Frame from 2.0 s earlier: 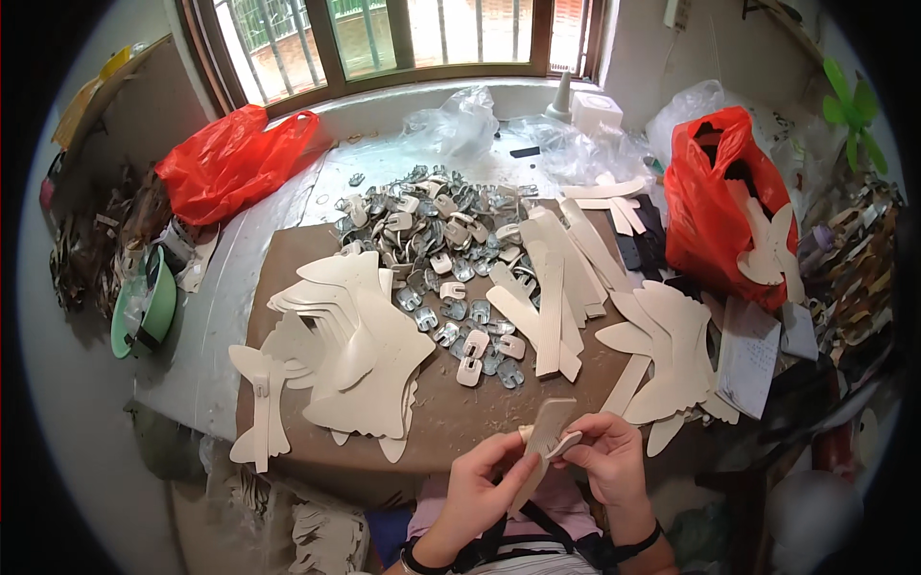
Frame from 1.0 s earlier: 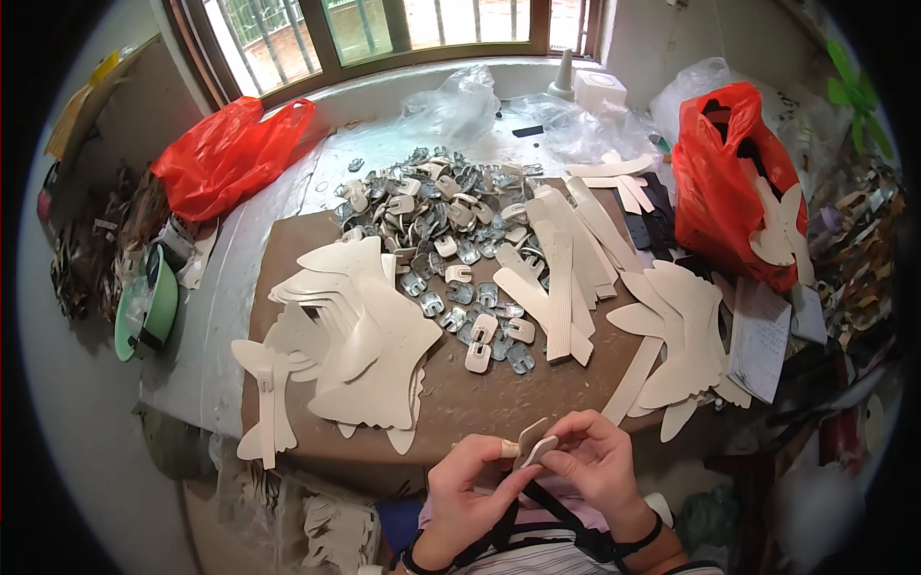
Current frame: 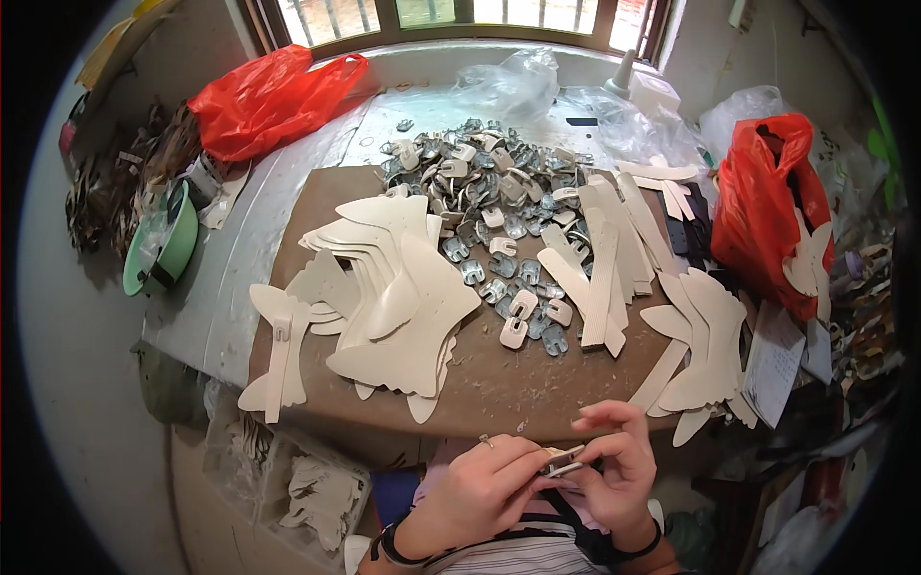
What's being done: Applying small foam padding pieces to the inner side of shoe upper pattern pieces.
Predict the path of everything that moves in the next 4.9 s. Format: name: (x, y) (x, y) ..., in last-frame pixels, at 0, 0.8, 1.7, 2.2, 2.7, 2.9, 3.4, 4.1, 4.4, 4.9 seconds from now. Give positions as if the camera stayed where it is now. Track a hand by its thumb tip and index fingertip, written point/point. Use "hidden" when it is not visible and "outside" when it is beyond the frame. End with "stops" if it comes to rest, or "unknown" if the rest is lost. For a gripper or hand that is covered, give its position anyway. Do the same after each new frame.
beige strap strip: (563, 457) (558, 460) (574, 451) (550, 464) (534, 466) (529, 472) (546, 474) (524, 473) (523, 494) (552, 485)
beige metal buckle: (566, 469) (568, 482) (534, 487) (529, 485) (528, 476) (526, 478) (544, 478) (553, 465) (542, 488) (563, 484)
beige butterfly-shaped shoe upper piece: (407, 331) (407, 331) (407, 331) (407, 331) (407, 331) (407, 331) (407, 331) (428, 336) (498, 432) (530, 454)
left hand: (542, 478)/(545, 454) (549, 502)/(549, 466) (531, 494)/(533, 474) (526, 491)/(523, 472) (534, 490)/(521, 469) (520, 485)/(509, 467) (537, 488)/(530, 473) (432, 352)/(410, 328) (485, 463)/(485, 452) (523, 483)/(533, 465)
right hand: (575, 448)/(587, 442) (553, 493)/(568, 496) (555, 487)/(566, 475) (542, 482)/(550, 473) (536, 486)/(548, 465) (526, 493)/(532, 465) (549, 475)/(558, 464) (547, 480)/(552, 465) (541, 489)/(551, 476) (550, 489)/(560, 468)

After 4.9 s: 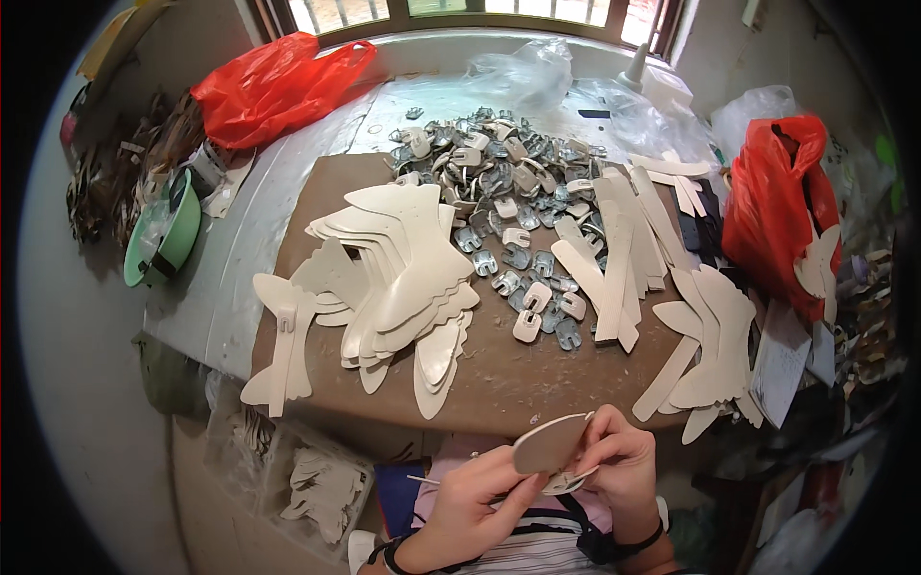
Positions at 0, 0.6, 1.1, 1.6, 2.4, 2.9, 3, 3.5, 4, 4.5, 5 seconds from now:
beige strap strip: (564, 482) (563, 469) (557, 463) (555, 473) (550, 488) hidden hidden hidden hidden hidden hidden
beige metal buckle: (576, 480) (571, 469) (563, 464) (560, 473) (555, 490) hidden hidden hidden hidden hidden hidden
beige butterfly-shaped shoe upper piece: (544, 450) (560, 438) (560, 438) (558, 487) (532, 468) (533, 467) (529, 464) (535, 475) (550, 508) (537, 511) (538, 516)
left hand: (537, 479)/(546, 461) (545, 474)/(550, 465) (536, 474)/(542, 462) (533, 492)/(544, 474) (528, 492)/(536, 471) (536, 487)/(538, 466) (536, 488)/(539, 467) (532, 491)/(540, 472) (533, 516)/(541, 499) (525, 524)/(531, 500) (522, 526)/(535, 512)
right hand: (561, 486)/(573, 464) (571, 469)/(573, 449) (556, 468)/(571, 438) (560, 486)/(574, 475) (551, 503)/(593, 497) (569, 495)/(565, 497) (572, 495)/(562, 499) (566, 497)/(556, 497) (553, 503)/(572, 492) (552, 539)/(565, 520) (555, 545)/(562, 536)

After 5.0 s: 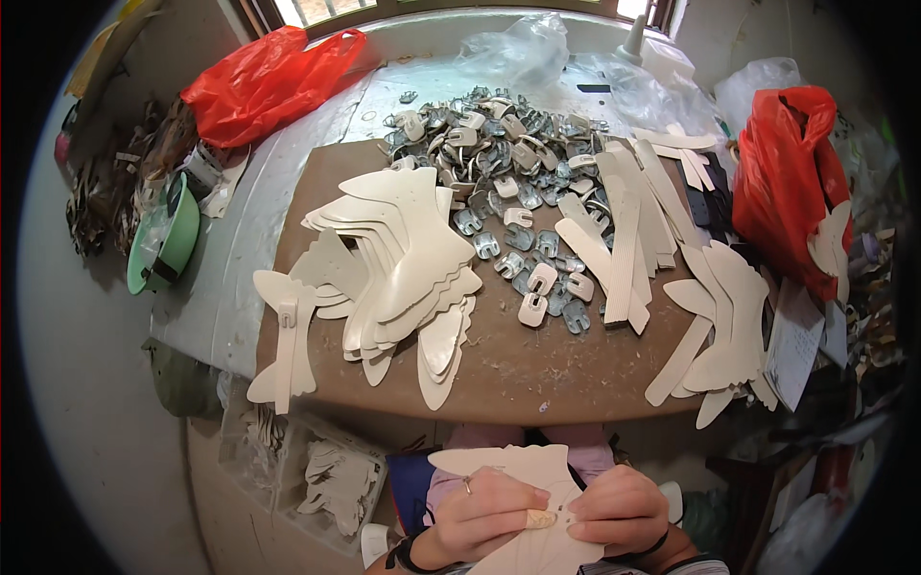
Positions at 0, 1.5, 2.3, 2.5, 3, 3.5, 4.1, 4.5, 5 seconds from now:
beige butterfly-shaped shoe upper piece: (547, 510) (273, 336) (287, 343) stops
beige strap strip: (620, 259) (620, 259) (651, 320) (638, 301) (598, 380) (544, 448) (539, 459) (550, 465) (547, 467)
beige metal buckle: (580, 286) (579, 288) (625, 349) (623, 366) (636, 393) (556, 443) (555, 444) (559, 444) (551, 459)
left hand: (531, 521)/(544, 507) (273, 343)/(253, 336) (576, 371)/(573, 341) (610, 321)/(596, 298) (544, 363)/(543, 349) (530, 435)/(528, 420) (529, 453)/(534, 430) (540, 460)/(534, 442) (529, 468)/(530, 448)
right hand: (565, 541)/(572, 532) (577, 307)/(586, 285) (617, 354)/(628, 347) (608, 364)/(618, 359) (630, 399)/(638, 383) (574, 447)/(573, 432) (561, 441)/(565, 429) (561, 440)/(567, 424) (547, 459)/(553, 441)

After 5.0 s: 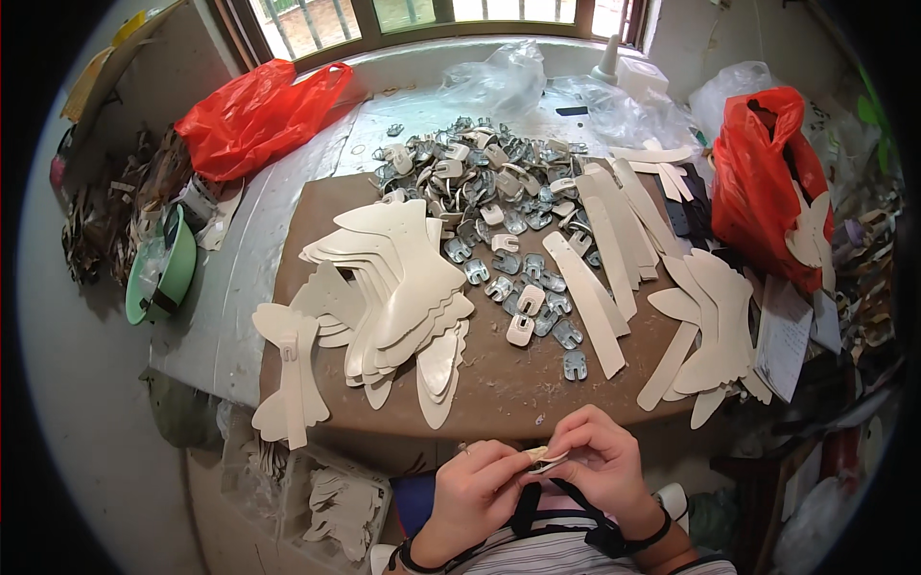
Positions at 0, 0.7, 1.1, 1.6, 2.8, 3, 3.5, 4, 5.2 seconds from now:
beige strap strip: (541, 457) (545, 476) (519, 472) (572, 436) (574, 430) (556, 476) (538, 487) (535, 478) (584, 477)
beige metal buckle: (550, 464) (557, 473) (516, 484) (524, 478) (538, 493) (536, 494) (533, 495) (528, 481) (580, 483)
left hand: (530, 477)/(529, 458) (535, 479)/(529, 468) (519, 483)/(521, 451) (493, 467)/(515, 459) (545, 496)/(547, 483) (539, 506)/(535, 492) (551, 502)/(544, 485) (527, 485)/(515, 475) (557, 493)/(557, 486)
right hand: (547, 467)/(551, 450) (543, 478)/(554, 464) (534, 484)/(541, 479) (538, 480)/(549, 475) (548, 482)/(558, 464) (542, 488)/(549, 477) (542, 494)/(551, 484) (544, 487)/(547, 474) (573, 479)/(585, 476)

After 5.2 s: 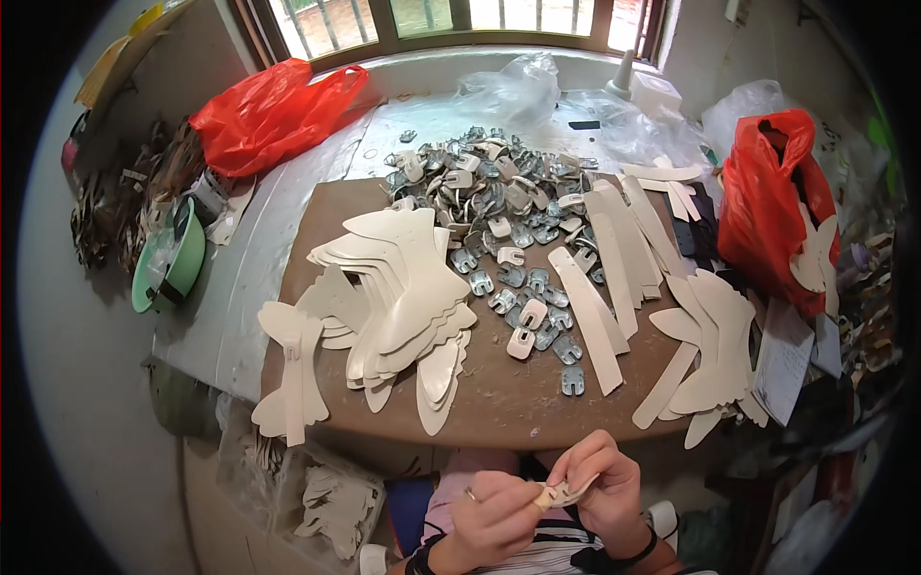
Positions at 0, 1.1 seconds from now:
beige strap strip: (573, 492) (511, 414)
beige metal buckle: (570, 496) (515, 354)
left hand: (547, 505)/(547, 498) (426, 328)/(399, 297)
right hand: (563, 492)/(575, 489) (507, 376)/(520, 334)

